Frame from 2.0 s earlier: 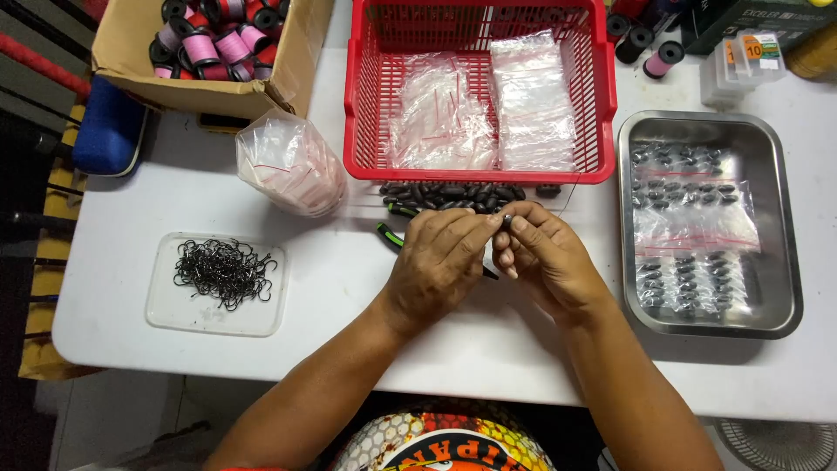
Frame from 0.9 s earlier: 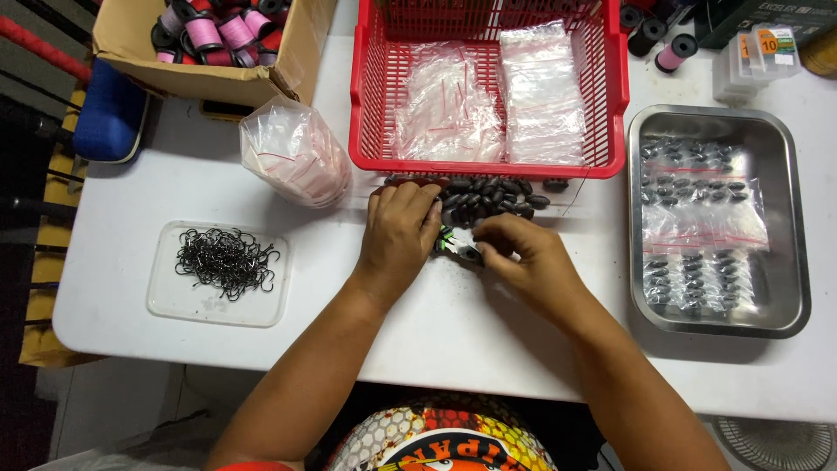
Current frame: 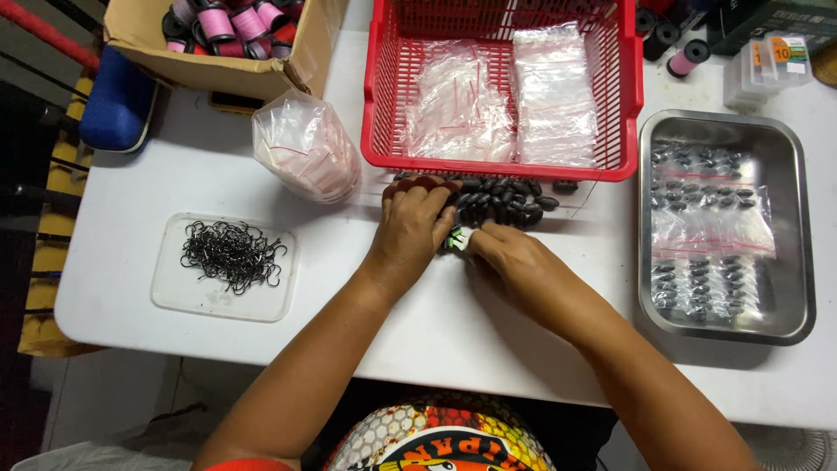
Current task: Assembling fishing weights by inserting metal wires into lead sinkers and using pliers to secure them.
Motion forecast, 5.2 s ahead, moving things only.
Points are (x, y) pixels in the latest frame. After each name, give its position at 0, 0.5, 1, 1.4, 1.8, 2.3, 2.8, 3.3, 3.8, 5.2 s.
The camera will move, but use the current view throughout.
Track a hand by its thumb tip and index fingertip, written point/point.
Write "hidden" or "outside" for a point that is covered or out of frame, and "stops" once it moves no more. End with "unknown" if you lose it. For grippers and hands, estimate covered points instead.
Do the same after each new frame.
dark oval lead sinker: hidden hidden (517, 216) (521, 214) (524, 214) (524, 215) (481, 249) hidden hidden (527, 223)
left hand: (457, 210)/(452, 191) (459, 209)/(456, 192) (467, 212)/(473, 189) (500, 237)/(514, 217) (500, 240)/(519, 215) (501, 240)/(524, 213) (455, 206)/(454, 191) (456, 213)/(454, 197) (454, 213)/(453, 198) (499, 248)/(523, 221)
right hand: (480, 260)/(473, 258) (468, 246)/(464, 240) (525, 219)/(515, 206) (529, 215)/(517, 208) (532, 213)/(517, 209) (531, 214)/(521, 206) (492, 241)/(485, 224) (488, 254)/(478, 260) (466, 233)/(471, 237) (533, 225)/(513, 228)

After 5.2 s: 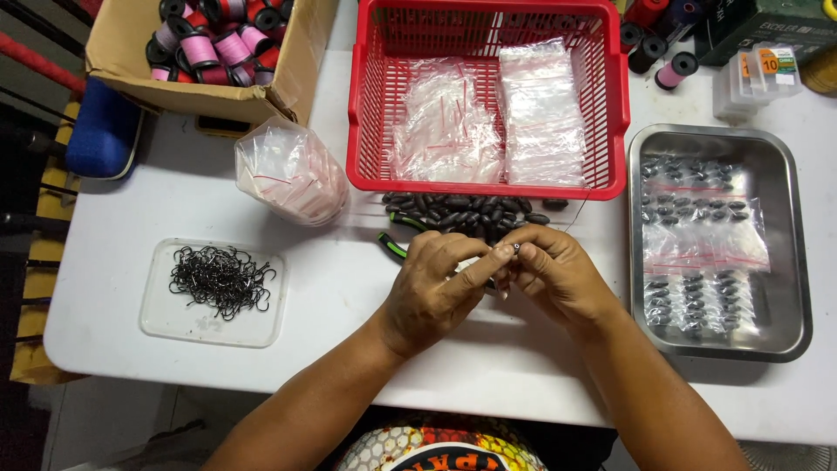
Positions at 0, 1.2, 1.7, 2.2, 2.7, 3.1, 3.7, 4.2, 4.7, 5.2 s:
dark oval lead sinker: (515, 247) (498, 253) (489, 257) (484, 255) (460, 271) hidden hidden hidden hidden hidden
left hand: (488, 274)/(510, 249) (484, 260)/(495, 240) (483, 257)/(484, 250) (444, 224)/(448, 225) (451, 230)/(445, 214) stops
right hand: (523, 248)/(502, 250) (507, 248)/(487, 265) (494, 253)/(479, 255) (489, 261)/(479, 252) (475, 270)/(464, 266) (461, 268)/(455, 273) (459, 268)/(458, 272) (467, 281)/(468, 285) (465, 280)/(467, 282) (478, 265)/(470, 254)

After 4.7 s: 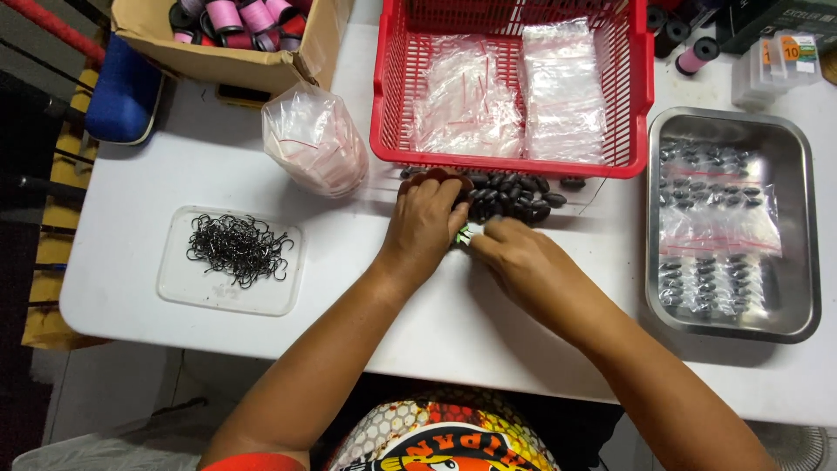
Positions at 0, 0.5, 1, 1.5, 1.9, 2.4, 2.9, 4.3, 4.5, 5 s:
left hand: (467, 208)/(460, 188) (467, 205)/(461, 188) (506, 229)/(518, 218) (512, 240)/(534, 224) (474, 213)/(492, 192) (458, 206)/(464, 191) (457, 208)/(461, 191) (459, 205)/(461, 190) (463, 199)/(468, 187) (516, 236)/(537, 218)
right hand: (483, 254)/(484, 257) (497, 239)/(490, 227) (536, 220)/(518, 220) (536, 221)/(519, 222) (513, 231)/(510, 217) (480, 241)/(479, 246) (488, 255)/(484, 261) (497, 250)/(497, 250) (546, 222)/(538, 214) (546, 225)/(534, 221)

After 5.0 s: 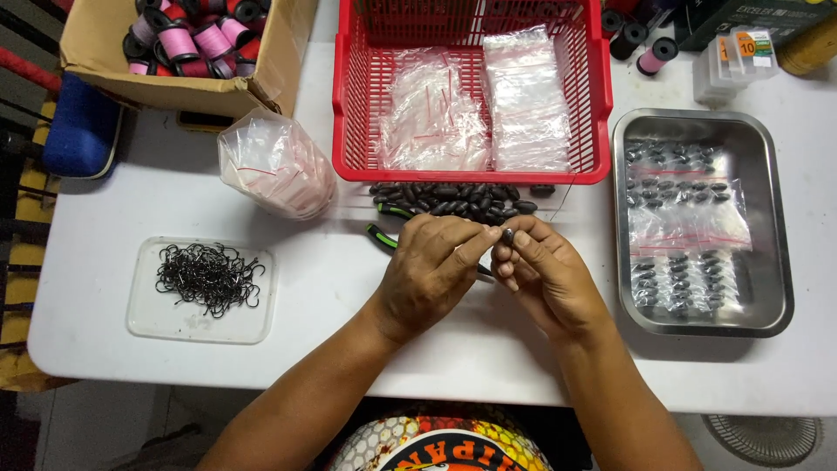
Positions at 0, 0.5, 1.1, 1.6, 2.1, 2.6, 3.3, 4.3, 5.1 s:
green and black needle-nose pliers: (386, 239) (386, 239) (386, 239) (386, 239) (386, 239) (433, 249) (436, 260) (503, 262) (490, 261)
dark oval lead sinker: (507, 237) (505, 240) (502, 246) (508, 238) (546, 235) (556, 238) (554, 250) hidden hidden
left hand: (482, 251)/(500, 233) (483, 257)/(504, 239) (481, 258)/(502, 236) (485, 269)/(506, 254) (408, 216)/(416, 207) (430, 256)/(424, 225) (428, 276)/(420, 258) (472, 251)/(472, 298) (472, 270)/(481, 292)
right hand: (515, 236)/(504, 232) (508, 243)/(502, 232) (502, 250)/(502, 236) (512, 241)/(509, 226) (550, 234)/(544, 221) (564, 237)/(557, 223) (558, 244)/(557, 235) (524, 298)/(519, 306) (501, 289)/(482, 303)

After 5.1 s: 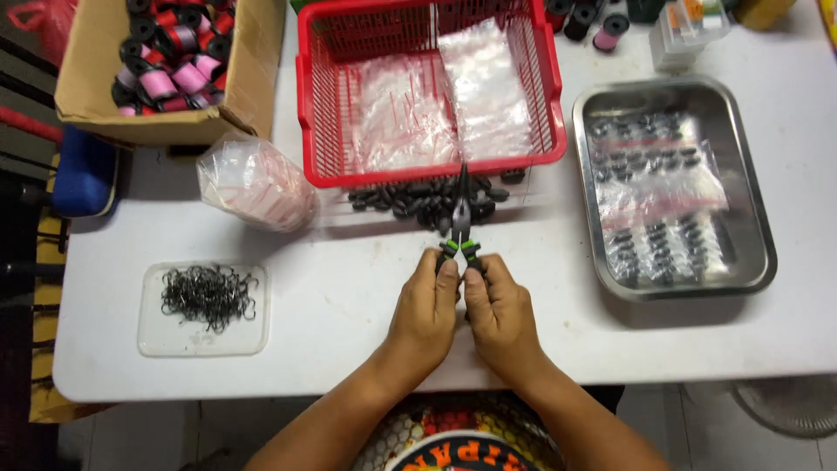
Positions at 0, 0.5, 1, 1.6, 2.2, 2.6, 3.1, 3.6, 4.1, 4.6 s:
green and black needle-nose pliers: (460, 246) (461, 248) (465, 256) (480, 246) (468, 255) (476, 225) (462, 240) (453, 261) (447, 258) (417, 255)
dark oval lead sinker: hidden hidden hidden hidden hidden hidden hidden hidden (530, 192) (520, 161)
left hand: (443, 257)/(458, 278) (434, 259)/(436, 287) (458, 283)/(466, 284) (471, 281)/(469, 274) (430, 286)/(431, 294) (435, 255)/(448, 250) (423, 255)/(432, 234) (440, 260)/(450, 212) (484, 233)/(465, 241) (458, 222)/(449, 246)
right hand: (474, 272)/(461, 289) (492, 277)/(487, 287) (476, 286)/(471, 292) (481, 280)/(483, 293) (487, 299)/(503, 315) (494, 269)/(502, 286) (465, 294)/(482, 312) (445, 317)/(459, 330) (527, 204)/(523, 181) (528, 162)/(517, 155)

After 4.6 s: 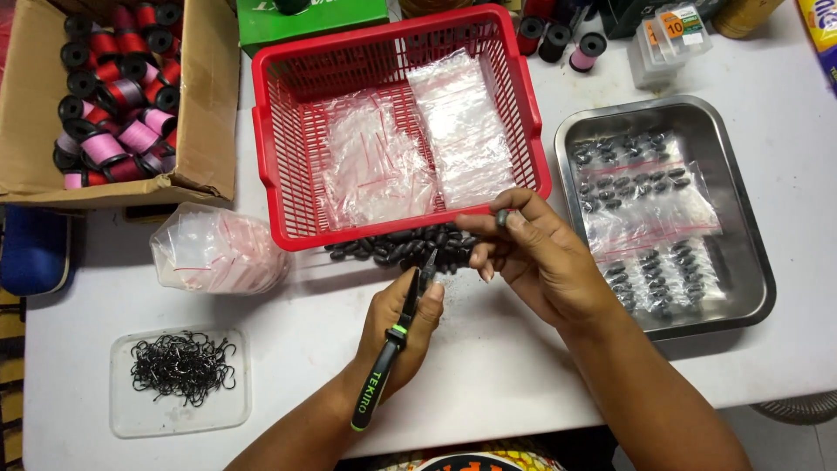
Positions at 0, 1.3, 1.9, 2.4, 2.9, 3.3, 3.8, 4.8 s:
green and black needle-nose pliers: (398, 334) (404, 343) (404, 340) (407, 339) (411, 343) (414, 345) (416, 348) (391, 348)
dark oval lead sinker: (502, 218) (479, 240) (466, 249) (466, 249) (455, 274) (451, 286) (458, 276) (470, 258)
left hand: (440, 287)/(433, 310) (444, 293)/(437, 325) (441, 290)/(435, 323) (444, 291)/(437, 321) (449, 293)/(442, 326) (450, 300)/(443, 329) (450, 312)/(433, 333) (425, 295)/(444, 263)
right hand: (510, 220)/(498, 212) (474, 248)/(475, 231) (474, 253)/(472, 234) (478, 253)/(470, 233) (458, 278)/(450, 257) (451, 292)/(433, 279) (462, 295)/(455, 278) (481, 259)/(469, 257)

